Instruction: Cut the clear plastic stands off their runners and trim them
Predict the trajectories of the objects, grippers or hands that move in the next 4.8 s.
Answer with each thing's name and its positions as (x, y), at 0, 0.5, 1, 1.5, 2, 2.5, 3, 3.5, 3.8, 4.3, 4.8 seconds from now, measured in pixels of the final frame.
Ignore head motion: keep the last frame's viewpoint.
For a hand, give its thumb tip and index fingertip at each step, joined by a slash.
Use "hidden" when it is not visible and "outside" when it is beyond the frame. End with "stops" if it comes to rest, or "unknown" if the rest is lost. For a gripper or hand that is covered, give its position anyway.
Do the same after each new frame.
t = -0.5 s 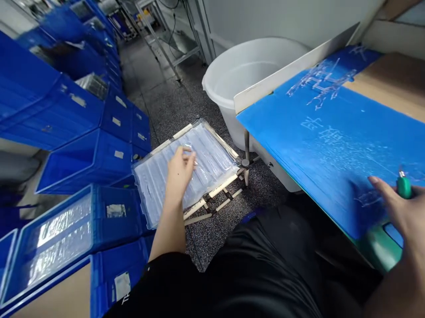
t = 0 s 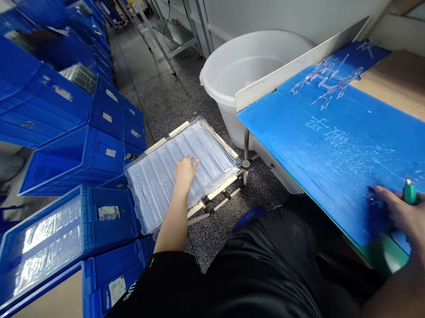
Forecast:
left hand: (197, 162)/(194, 159) (195, 162)/(191, 157) outside outside outside outside outside outside outside outside outside

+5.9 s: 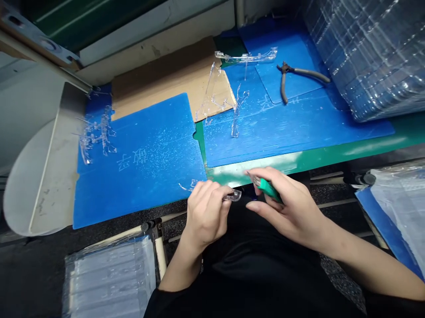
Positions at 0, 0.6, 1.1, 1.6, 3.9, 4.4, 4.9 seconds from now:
green utility knife: (267, 187) (254, 208) (255, 196) (256, 188) hidden hidden (265, 101)
grey-handled cutting pliers: (294, 77) (294, 77) (294, 77) (294, 77) hidden hidden (266, 177)
clear plastic stand: (219, 193) (216, 194) (221, 197) (255, 211) hidden hidden hidden
clear plastic stand: (209, 91) (209, 91) (209, 91) (209, 91) (207, 100) (182, 127) (143, 168)
clear plastic stand: (236, 111) (236, 111) (236, 111) (236, 111) (236, 111) (223, 118) (203, 128)
clear plastic runner: (222, 103) (222, 103) (222, 103) (222, 103) hidden hidden (194, 152)
left hand: (231, 199)/(234, 195) (227, 202)/(225, 198) (235, 209)/(230, 205) (302, 276)/(280, 253) (212, 108)/(223, 114) unknown
right hand: (250, 198)/(244, 179) (261, 211)/(251, 203) (263, 195)/(255, 190) (255, 196)/(253, 184) unknown

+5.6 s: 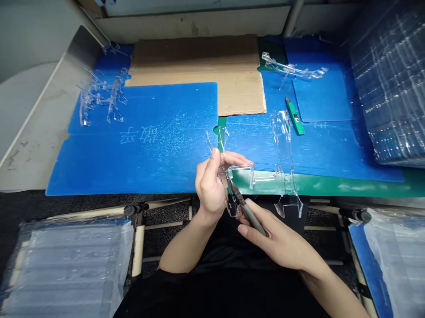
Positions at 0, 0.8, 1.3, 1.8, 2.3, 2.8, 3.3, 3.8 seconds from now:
grey-handled cutting pliers: (247, 210) (248, 208) (246, 206) (258, 199) (303, 222) (302, 201) (269, 194) (265, 191)
clear plastic stand: (225, 172) (229, 173) (226, 175) (208, 145) (199, 141) stops
clear plastic stand: (286, 163) (288, 172) (287, 169) (279, 165) (279, 165) (250, 143) (245, 156) (241, 169)
clear plastic runner: (254, 175) (257, 180) (252, 178) (261, 161) (261, 161) (272, 148) (270, 161) (267, 173)
left hand: (213, 145)/(247, 167) (213, 146)/(250, 171) (214, 150)/(247, 170) (213, 128)/(210, 145) (281, 157)/(283, 147) (276, 129)/(257, 148) unknown
right hand: (236, 228)/(241, 227) (238, 225)/(239, 223) (236, 227)/(243, 232) (243, 217)/(250, 218) (281, 249)/(277, 244) (270, 218)/(271, 222) (253, 214)/(256, 216) (252, 212)/(252, 216)

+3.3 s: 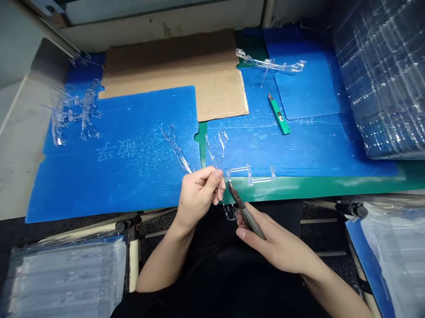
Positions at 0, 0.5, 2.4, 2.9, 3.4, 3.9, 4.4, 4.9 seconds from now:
green utility knife: (279, 115) (279, 115) (279, 115) (278, 110) (269, 196) (256, 213) (258, 213) (270, 191)
grey-handled cutting pliers: (244, 211) (243, 208) (317, 90) (317, 97) stops
clear plastic stand: (226, 164) (223, 178) (228, 161) (235, 156) (223, 202) (230, 211) (233, 209) (242, 213)
clear plastic runner: (254, 166) (253, 179) hidden hidden hidden hidden hidden hidden
right hand: (235, 228)/(241, 228) (234, 227)/(237, 229) (304, 96)/(320, 91) (277, 118)/(276, 115) (266, 201)/(255, 195) (261, 222)/(250, 207) (265, 221)/(254, 207) (272, 198)/(262, 189)

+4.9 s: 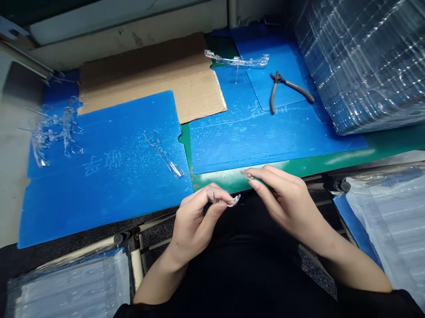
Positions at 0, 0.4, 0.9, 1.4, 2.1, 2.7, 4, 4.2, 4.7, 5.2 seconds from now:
green utility knife: (250, 177) (250, 194) (236, 203) (234, 214) (233, 202) (259, 184) (254, 191) (250, 207) (248, 215) (286, 194)
clear plastic stand: (224, 199) (226, 200) (224, 211) (225, 219) (222, 206) (187, 181) (213, 210) (213, 213) (217, 210) (226, 210)
left hand: (227, 202)/(233, 204) (228, 201)/(236, 203) (211, 206)/(233, 221) (215, 214)/(233, 227) (216, 209)/(231, 221) (188, 176)/(165, 147) (220, 225)/(224, 208) (220, 222)/(221, 210) (230, 219)/(224, 208) (280, 253)/(252, 237)
right hand: (250, 181)/(241, 175) (253, 201)/(238, 187) (244, 212)/(224, 187) (245, 220)/(222, 195) (242, 206)/(224, 182) (242, 183)/(238, 171) (255, 201)/(245, 196) (254, 217)/(244, 213) (254, 225)/(247, 223) (262, 192)/(259, 188)

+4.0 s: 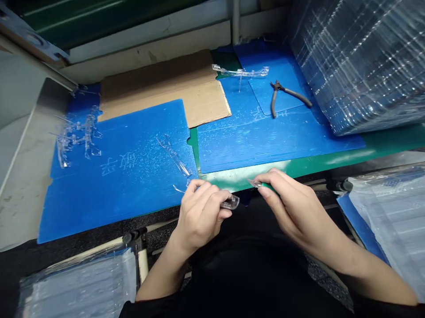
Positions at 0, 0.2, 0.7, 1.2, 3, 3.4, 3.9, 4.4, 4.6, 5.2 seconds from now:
green utility knife: (258, 185) (256, 199) (255, 206) (291, 187) hidden (298, 161) (239, 172) (230, 192) (231, 194) (248, 171)
clear plastic stand: (175, 155) (175, 155) (175, 155) (175, 155) (183, 162) (169, 158) (204, 180) (204, 191) (205, 192) (227, 204)
clear plastic stand: (222, 201) (223, 203) (226, 201) (234, 204) hidden hidden hidden hidden hidden hidden
left hand: (230, 212)/(231, 199) (229, 209)/(229, 201) (238, 207)/(231, 200) (284, 242)/(258, 228) (186, 134)/(176, 148) (168, 145)/(164, 151) (203, 186)/(211, 179) (207, 194)/(214, 188) (210, 194)/(215, 188) (221, 207)/(235, 206)
right hand: (261, 190)/(251, 187) (259, 205)/(251, 202) (260, 212)/(254, 212) (266, 185)/(264, 181) unknown

